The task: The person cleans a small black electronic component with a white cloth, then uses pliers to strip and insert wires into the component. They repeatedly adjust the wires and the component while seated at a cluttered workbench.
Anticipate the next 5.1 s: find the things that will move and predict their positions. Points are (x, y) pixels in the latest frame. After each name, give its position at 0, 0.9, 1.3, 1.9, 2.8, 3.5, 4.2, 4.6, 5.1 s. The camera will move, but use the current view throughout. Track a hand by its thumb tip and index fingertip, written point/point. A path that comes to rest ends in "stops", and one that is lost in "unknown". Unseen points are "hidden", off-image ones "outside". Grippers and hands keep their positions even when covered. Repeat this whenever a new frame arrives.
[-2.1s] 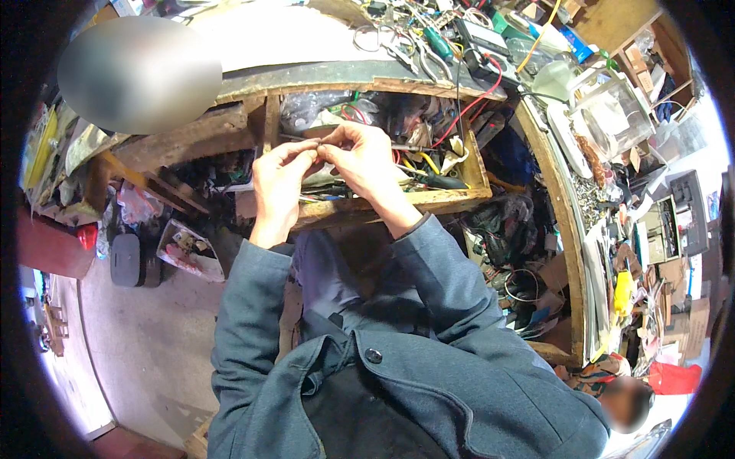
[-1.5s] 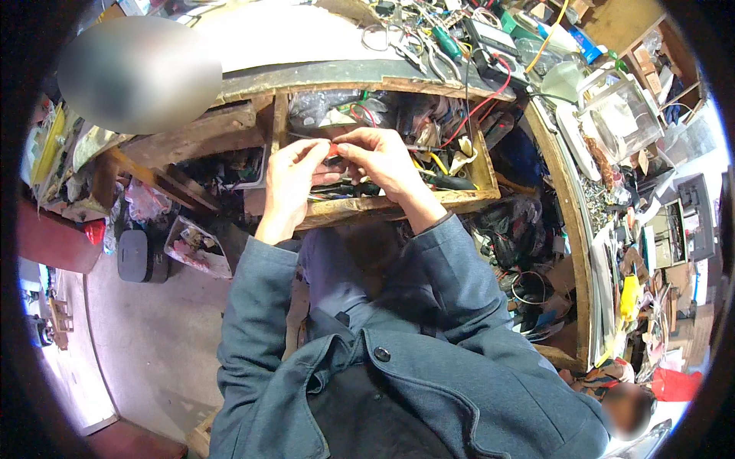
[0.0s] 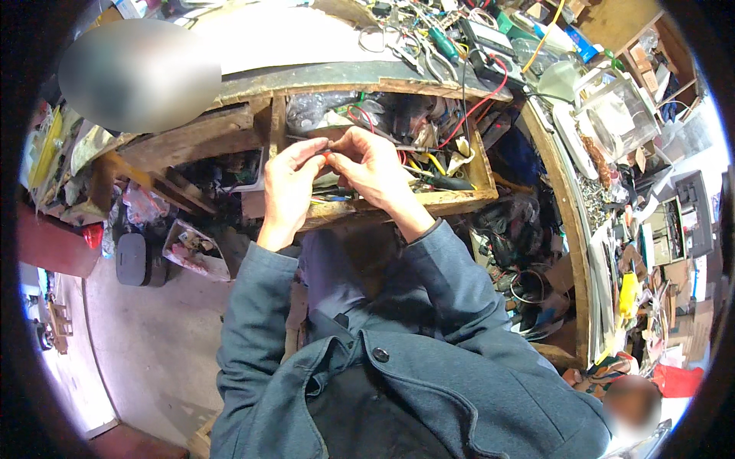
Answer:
small black switch housing: (327, 153) (331, 149) (320, 151) (326, 147) (338, 151) (329, 144) (328, 145) (319, 144) (313, 142)
pair of multimeter probes with leads: hidden hidden hidden (388, 142) (391, 129) (381, 165) (365, 156) (382, 159) (360, 176)
left hand: (323, 156)/(326, 139) (327, 162)/(329, 133) (327, 161)/(321, 133) (327, 157)/(323, 133) (325, 153)/(330, 139) (321, 152)/(320, 135) (322, 154)/(319, 135) (318, 158)/(312, 133) (318, 154)/(308, 134)
right hand: (332, 157)/(336, 154) (339, 152)/(340, 148) (338, 151)/(337, 149) (411, 148)/(417, 145) (395, 128)/(402, 120) (345, 158)/(356, 143) (349, 158)/(349, 136) (357, 152)/(360, 117) (349, 174)/(340, 144)

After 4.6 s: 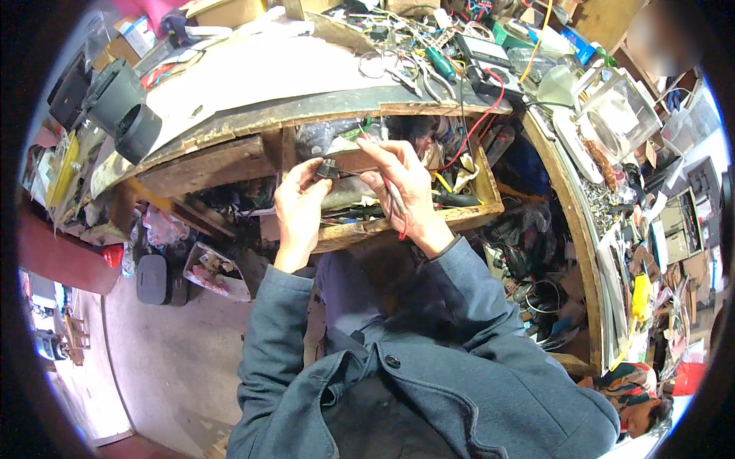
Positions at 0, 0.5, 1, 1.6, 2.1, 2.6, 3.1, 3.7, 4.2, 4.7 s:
small black switch housing: (327, 170) (321, 168) (329, 169) (326, 169) (323, 164) (313, 158) (318, 161) (324, 166) (324, 164) (318, 159)
pair of multimeter probes with leads: (386, 181) (366, 198) (362, 204) (365, 203) (391, 185) (435, 102) (366, 151) (370, 153) stops
left hand: (327, 183)/(321, 160) (327, 179)/(317, 160) (327, 178)/(321, 160) (328, 181)/(321, 162) (328, 181)/(316, 156) (312, 169)/(310, 150) (318, 171)/(315, 151) (334, 182)/(319, 155) (329, 181)/(317, 156) (308, 161)/(314, 154)
right hand: (362, 176)/(361, 143) (355, 197)/(343, 170) (352, 211)/(345, 189) (356, 208)/(347, 184) (364, 177)/(363, 158) (459, 131)/(461, 131) (386, 131)/(378, 134) (362, 140)/(356, 144) (359, 138)/(354, 145) (354, 149)/(350, 145)

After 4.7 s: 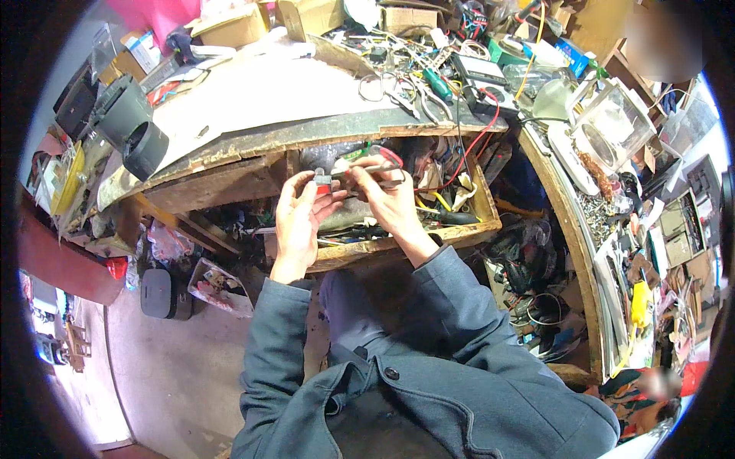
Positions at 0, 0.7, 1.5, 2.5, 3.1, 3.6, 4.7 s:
small black switch housing: (323, 180) (325, 185) (337, 186) (325, 183) (336, 186) (337, 189) (342, 196)
red rocker switch cap: (323, 188) (324, 192) (337, 188) (323, 184) (336, 189) (338, 193) (344, 198)
pair of multimeter probes with leads: (374, 171) (360, 185) (373, 181) (389, 196) hidden hidden hidden
metal tweezers: hidden (399, 104) (399, 104) (402, 98) (359, 169) (361, 173) (354, 164)
left hand: (313, 182)/(318, 174) (316, 192)/(316, 178) (339, 200)/(334, 180) (314, 181)/(322, 170) (325, 188)/(333, 172) (329, 190)/(337, 174) (337, 196)/(342, 181)
right hand: (356, 171)/(353, 166) (337, 196)/(340, 188) (351, 182)/(349, 183) (407, 102)/(411, 97) (350, 177)/(350, 167) (350, 180)/(353, 170) (346, 179)/(348, 173)

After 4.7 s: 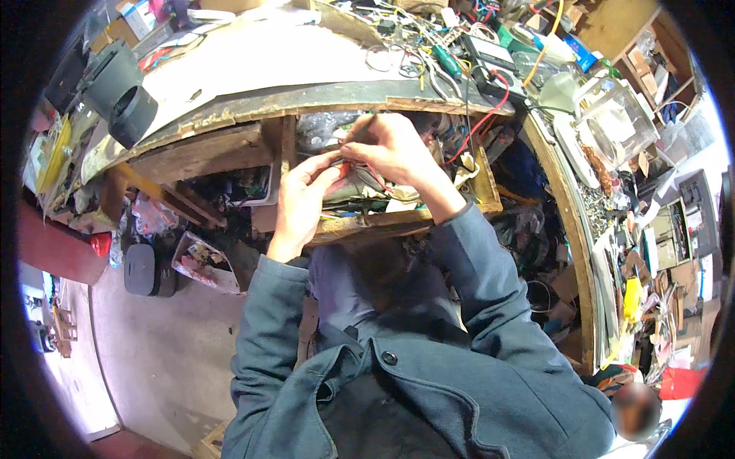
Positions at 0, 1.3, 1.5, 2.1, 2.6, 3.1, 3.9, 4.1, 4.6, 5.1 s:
small black switch housing: (341, 168) (330, 155) (330, 160) (328, 157) stops
red rocker switch cap: (342, 170) (330, 155) (330, 160) (328, 157) (329, 158) (328, 154) (327, 157) (329, 158) (326, 151) (326, 153)
metal tweezers: (359, 133) (358, 160) (361, 163) (357, 170) (358, 162) (358, 168) (354, 152) (353, 140) (362, 160) (361, 160)
left hand: (336, 167)/(341, 152) (320, 156)/(327, 147) (322, 157)/(327, 147) (318, 156)/(326, 148) (319, 157)/(325, 148) (316, 154)/(326, 147) (317, 155)/(326, 148) (320, 156)/(327, 148) (311, 151)/(325, 146) (312, 152)/(323, 144)
right hand: (347, 149)/(348, 144) (342, 166)/(340, 158) (341, 168)/(340, 159) (340, 170)/(337, 162) (341, 163)/(338, 160) (339, 170)/(339, 161) (338, 158)/(336, 156) (338, 157)/(338, 154) (343, 167)/(338, 156) (342, 166)/(336, 154)

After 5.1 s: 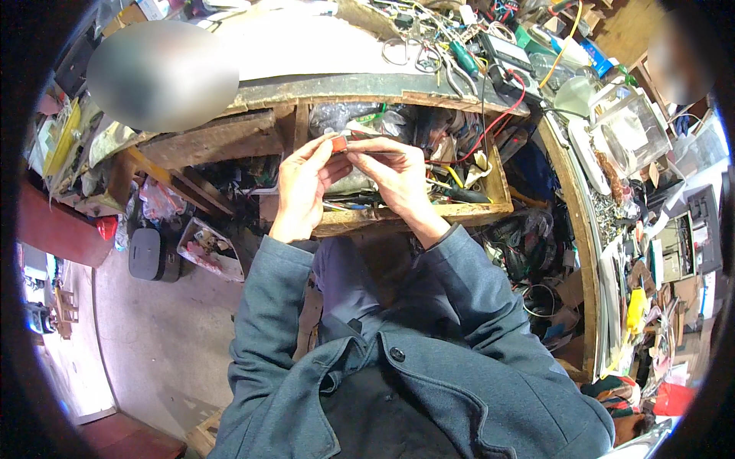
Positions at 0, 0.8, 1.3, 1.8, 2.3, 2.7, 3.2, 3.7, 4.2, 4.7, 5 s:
small black switch housing: (339, 143) (339, 145) (340, 143) (343, 146) (346, 148) (352, 155) (354, 160) stops
red rocker switch cap: (339, 143) (340, 145) (339, 144) (342, 146) (345, 149) (354, 153) (356, 157) (364, 149) (374, 147) (397, 92) (392, 85)
metal tweezers: (374, 153) (365, 154) (366, 168) (367, 155) (368, 141) (377, 150) (378, 156) (385, 168) (386, 167) (431, 95) (426, 108)
left hand: (325, 142)/(336, 135) (329, 144)/(336, 136) (325, 140)/(338, 135) (333, 143)/(347, 136) (335, 144)/(348, 140) (344, 147)/(359, 144) stops
right hand: (355, 157)/(349, 146) (346, 157)/(342, 150) (348, 166)/(346, 155) (349, 157)/(342, 149) (351, 148)/(353, 132) (363, 162)/(359, 145) (374, 164)/(364, 150) (371, 157)/(367, 144) (380, 153)/(373, 142) (396, 96)/(395, 90) (382, 69)/(391, 64)

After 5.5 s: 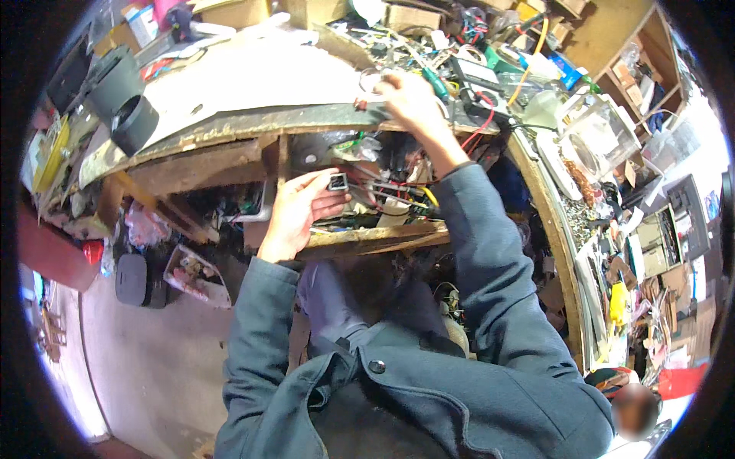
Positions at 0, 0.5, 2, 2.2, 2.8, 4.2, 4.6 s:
small black switch housing: (338, 181) (343, 189) (348, 195) stops
metal tweezers: (391, 157) (382, 181) (383, 181) (383, 181) (380, 175) (371, 185) (371, 184)
left hand: (326, 174)/(339, 171) (331, 181)/(342, 178) (337, 185)/(347, 184) stops
right hand: (376, 89)/(379, 90) (385, 186)/(379, 176) (379, 181)/(379, 175) (380, 180)/(379, 174) (370, 181)/(370, 177) (362, 191)/(365, 182) (361, 190)/(364, 183)

